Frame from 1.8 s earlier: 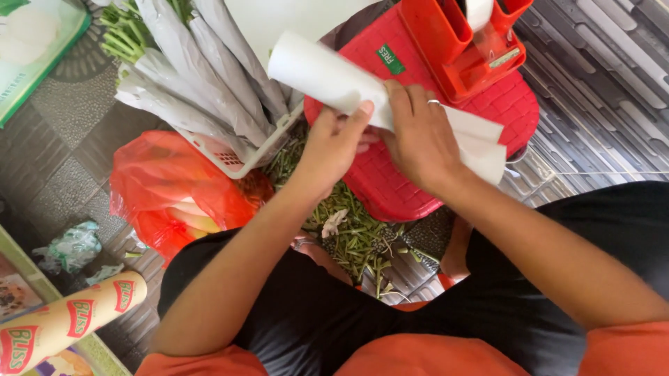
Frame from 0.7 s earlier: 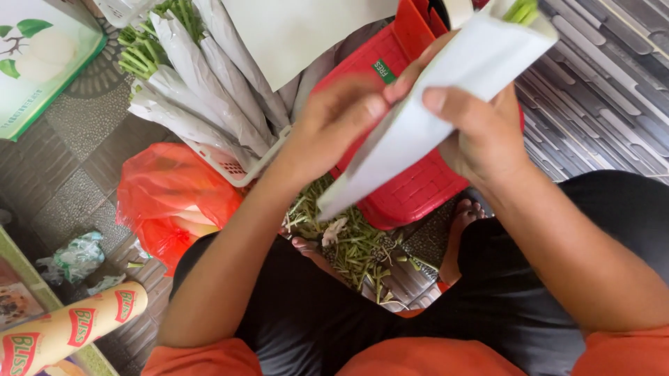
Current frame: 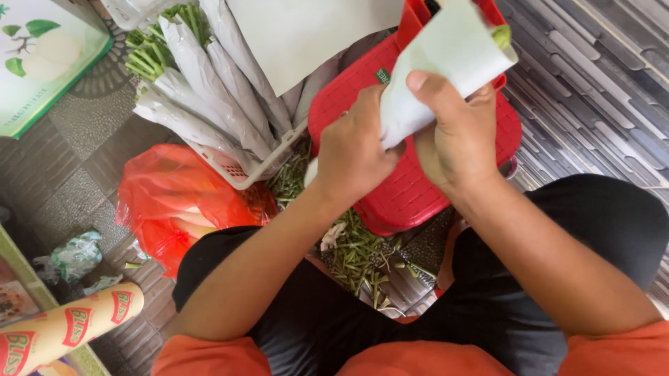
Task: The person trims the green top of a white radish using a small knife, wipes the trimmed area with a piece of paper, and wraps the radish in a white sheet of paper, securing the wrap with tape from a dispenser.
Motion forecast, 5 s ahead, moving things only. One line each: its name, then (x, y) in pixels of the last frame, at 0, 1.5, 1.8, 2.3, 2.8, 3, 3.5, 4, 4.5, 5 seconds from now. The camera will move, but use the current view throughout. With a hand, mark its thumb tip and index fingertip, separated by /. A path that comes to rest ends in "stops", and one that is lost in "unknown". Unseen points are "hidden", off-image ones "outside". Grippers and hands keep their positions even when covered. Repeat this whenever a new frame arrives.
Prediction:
vegetable bundle wrapped in white paper: (418, 99) (409, 193) (403, 151) (433, 64) (431, 64) (439, 88) (415, 111) (460, 50) (474, 58) (488, 81)
left hand: (394, 138)/(380, 92) (394, 243)/(434, 228) (409, 197)/(407, 190) (477, 172)/(487, 171) (370, 62)/(374, 62) (396, 142)/(399, 116) (405, 203)/(399, 199) (430, 136)/(414, 90) (411, 119)/(401, 108) (411, 194)/(394, 196)
right hand: (410, 83)/(431, 55) (460, 195)/(408, 151) (404, 127)/(391, 101) outside/(484, 5) outside (473, 25)/(474, 10) (452, 122)/(365, 31) (442, 29)/(454, 22) (472, 28)/(482, 6) (529, 20)/(502, 5)

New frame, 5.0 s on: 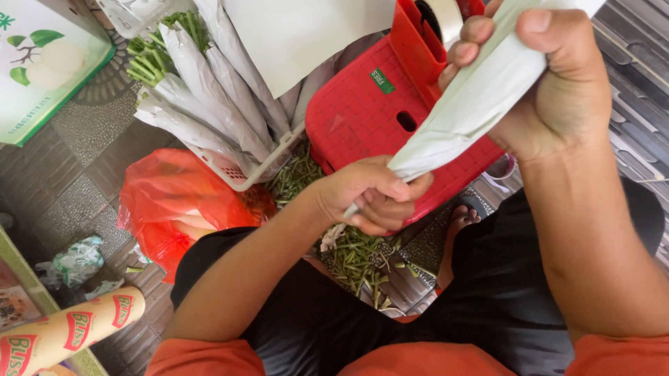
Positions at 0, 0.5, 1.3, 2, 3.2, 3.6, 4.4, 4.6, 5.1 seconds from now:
vegetable bundle wrapped in white paper: (486, 89) (469, 76) (447, 190) (532, 87) (517, 86) (521, 115) (611, 122) (632, 139) (493, 123)
strip of clear tape: hidden hidden hidden hidden (440, 78) (452, 100) (450, 111) (440, 111) (440, 131)
left hand: (412, 201)/(395, 203) (424, 123)/(415, 80) (421, 192)/(421, 169) (358, 101)/(332, 124) (427, 100)/(420, 81) (443, 126)/(456, 133) (453, 146)/(463, 147) (433, 140)/(450, 142) (436, 147)/(451, 153)
right hand: (525, 29)/(498, 14) (470, 43)/(469, 41) (449, 218)/(445, 188) (527, 138)/(524, 101) (511, 120)/(459, 88) (525, 161)/(469, 134) (606, 163)/(610, 104) (621, 182)/(608, 122) (517, 155)/(510, 139)

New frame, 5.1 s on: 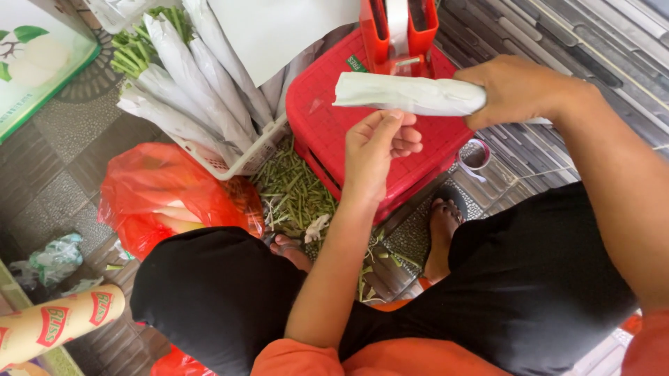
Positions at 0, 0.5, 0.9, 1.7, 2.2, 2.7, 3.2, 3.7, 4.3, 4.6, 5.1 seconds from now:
vegetable bundle wrapped in white paper: (455, 98) (452, 92) (443, 93) (444, 96) (450, 101) (471, 140) (472, 137) (476, 136) (474, 143) (465, 151) (464, 142)
strip of clear tape: (403, 99) (403, 94) (412, 102) (406, 100) (415, 91) (424, 101) (416, 101) (417, 102) (415, 115) (411, 115) (413, 110)
left hand: (400, 114)/(415, 120) (401, 116)/(413, 122) (410, 122)/(420, 131) (401, 110)/(406, 102) (415, 110)/(412, 92) (396, 66)/(415, 86) (419, 72)/(425, 78) (416, 70)/(424, 83) (411, 91)/(418, 105) (418, 92)/(420, 97) (406, 140)/(412, 148)
right hand: (476, 127)/(470, 113) (472, 120)/(467, 108) (465, 118)/(460, 108) (460, 122)/(450, 114) (469, 130)/(455, 120) (493, 164)/(479, 159) (485, 161)/(479, 151) (483, 161)/(478, 149) (484, 167)/(476, 158) (473, 175)/(474, 156) (477, 169)/(468, 146)

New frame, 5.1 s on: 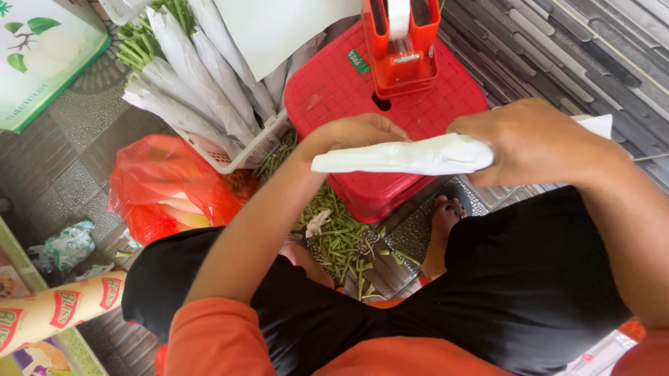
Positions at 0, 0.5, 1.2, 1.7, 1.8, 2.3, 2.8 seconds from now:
vegetable bundle wrapped in white paper: (465, 151) (472, 109) (462, 109) (447, 115) (448, 116) (451, 126) (453, 117)
left hand: (406, 147)/(412, 154) (408, 122)/(420, 121) (414, 113)/(423, 138) (355, 79)/(406, 121) (357, 81)/(404, 122) (395, 152)/(394, 91) (340, 99)/(341, 86)
right hand: (477, 180)/(469, 156) (487, 150)/(475, 124) (471, 149)/(458, 121) (448, 144)/(456, 115) (448, 145)/(456, 116) (458, 163)/(457, 135) (468, 156)/(451, 125)

